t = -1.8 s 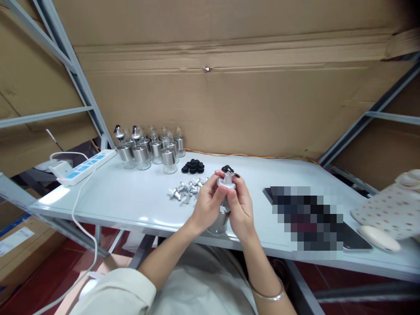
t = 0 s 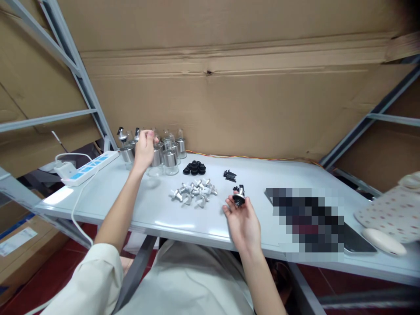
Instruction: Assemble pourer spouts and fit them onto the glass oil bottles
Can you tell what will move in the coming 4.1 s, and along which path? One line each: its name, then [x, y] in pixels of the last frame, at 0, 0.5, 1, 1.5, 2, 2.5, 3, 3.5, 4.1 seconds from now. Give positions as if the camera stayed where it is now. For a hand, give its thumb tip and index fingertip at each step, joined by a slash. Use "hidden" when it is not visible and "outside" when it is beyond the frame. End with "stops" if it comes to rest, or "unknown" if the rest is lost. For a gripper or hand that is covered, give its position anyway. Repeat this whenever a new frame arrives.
silver pourer spout: [240, 193] [238, 193] [231, 195] [222, 203] [221, 211] [225, 211] stops
black spout lever: [237, 188] [239, 187] [231, 187] [224, 194] [228, 197] [232, 200] [232, 174] stops
black rubber stopper: [238, 200] [236, 200] [229, 205] [220, 211] [220, 216] [222, 217] stops
left hand: [150, 130]/[154, 136] [153, 141]/[152, 139] [227, 214]/[219, 188] [226, 216]/[225, 206] [226, 215]/[223, 212] [226, 222]/[226, 209] [227, 218]/[233, 213] stops
right hand: [246, 195]/[236, 194] [242, 196]/[233, 194] [235, 198]/[233, 193] [227, 203]/[224, 195] [227, 203]/[220, 201] [238, 196]/[236, 196] [232, 170]/[236, 172] [234, 172]/[232, 174] [239, 176]/[232, 172]

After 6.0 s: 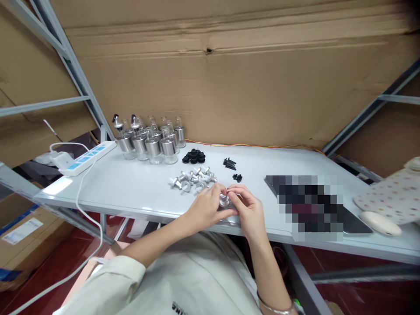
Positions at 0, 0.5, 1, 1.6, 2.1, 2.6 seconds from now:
small black spout cap: [233, 193] [243, 192] [240, 188] [240, 188] [236, 188] [235, 190]
left hand: [235, 210]/[226, 197] [229, 202]/[229, 197] stops
right hand: [230, 192]/[228, 195] [243, 189]/[239, 196] [240, 184]/[238, 192] [243, 184]/[243, 187] [246, 184]/[244, 186] [239, 191]/[234, 189]

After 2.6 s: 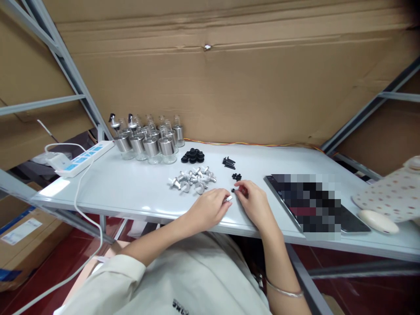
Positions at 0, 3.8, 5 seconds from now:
silver pourer spout: [228, 198] [216, 192] [228, 205]
left hand: [229, 202]/[231, 200] [225, 195]/[219, 195] [227, 203]/[221, 209]

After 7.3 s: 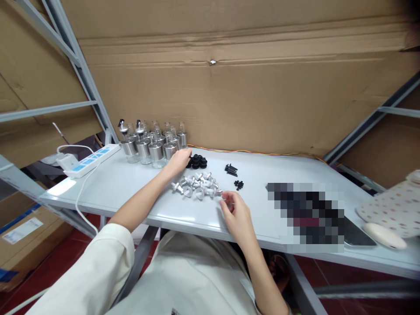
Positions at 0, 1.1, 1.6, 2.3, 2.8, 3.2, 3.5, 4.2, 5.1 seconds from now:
glass oil bottle with steel sleeve: [144, 150] [144, 150] [144, 150] [144, 150] [144, 150] [144, 150] [144, 150] [134, 147] [223, 210]
silver pourer spout: [140, 129] [140, 129] [140, 129] [140, 129] [140, 129] [140, 129] [140, 129] [121, 110] [227, 176]
black spout lever: [138, 122] [138, 122] [138, 122] [138, 122] [138, 122] [138, 122] [138, 122] [119, 98] [230, 166]
left hand: [187, 158]/[191, 157] [143, 131]/[139, 126] [192, 150]/[194, 149] [196, 153]/[195, 150] unknown
right hand: [222, 200]/[221, 195] [217, 203]/[216, 198] [216, 203]/[215, 199] [217, 204]/[215, 200] [216, 203]/[214, 198] [217, 203]/[215, 199] [220, 201]/[218, 196] [220, 203]/[217, 197] [236, 197]/[232, 191]

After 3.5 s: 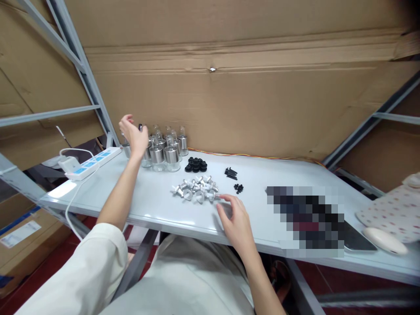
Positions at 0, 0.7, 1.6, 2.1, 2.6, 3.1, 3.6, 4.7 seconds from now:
glass oil bottle with steel sleeve: [146, 155] [137, 149] [224, 213] [224, 217] [224, 220] [225, 212] [144, 156] [144, 154]
silver pourer spout: [141, 132] [125, 114] [228, 179] [230, 182] [233, 186] [256, 188] [241, 195] [231, 201]
black spout lever: [140, 126] [123, 103] [231, 169] [234, 172] [233, 179] hidden hidden [236, 192]
left hand: [145, 130]/[132, 118] [132, 126]/[126, 121] [229, 191]/[228, 180] [232, 188]/[235, 174] [232, 187]/[236, 177] [237, 191]/[235, 179] [142, 124]/[139, 124] [213, 207]/[211, 197]
right hand: [220, 204]/[219, 199] [221, 206]/[217, 200] [236, 200]/[232, 194] [229, 180]/[218, 174] [230, 183]/[221, 179] [260, 186]/[256, 182] [246, 193]/[246, 190] [233, 195]/[235, 187]

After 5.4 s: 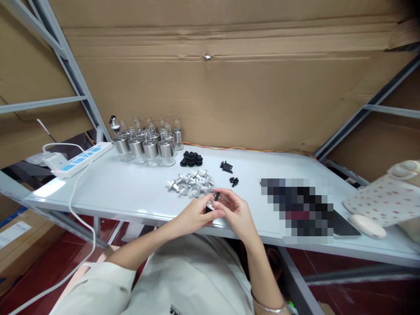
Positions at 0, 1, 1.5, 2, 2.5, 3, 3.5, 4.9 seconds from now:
black spout lever: [217, 196] [237, 159] [233, 164] [228, 167] hidden hidden hidden hidden
small black spout cap: hidden [224, 198] [224, 199] [223, 197] [220, 192] [223, 194] [223, 192] [232, 191]
left hand: [226, 211]/[218, 207] [227, 219]/[218, 214] [227, 219]/[220, 215] [224, 215]/[219, 205] [220, 203]/[217, 204] [220, 203]/[221, 203] [221, 208]/[218, 203] [220, 214]/[222, 207]
right hand: [212, 202]/[213, 192] [235, 155]/[233, 158] [230, 161]/[233, 159] [232, 161]/[230, 163] [219, 195]/[213, 195] [224, 193]/[219, 195] [224, 190]/[219, 192] [243, 185]/[238, 185]

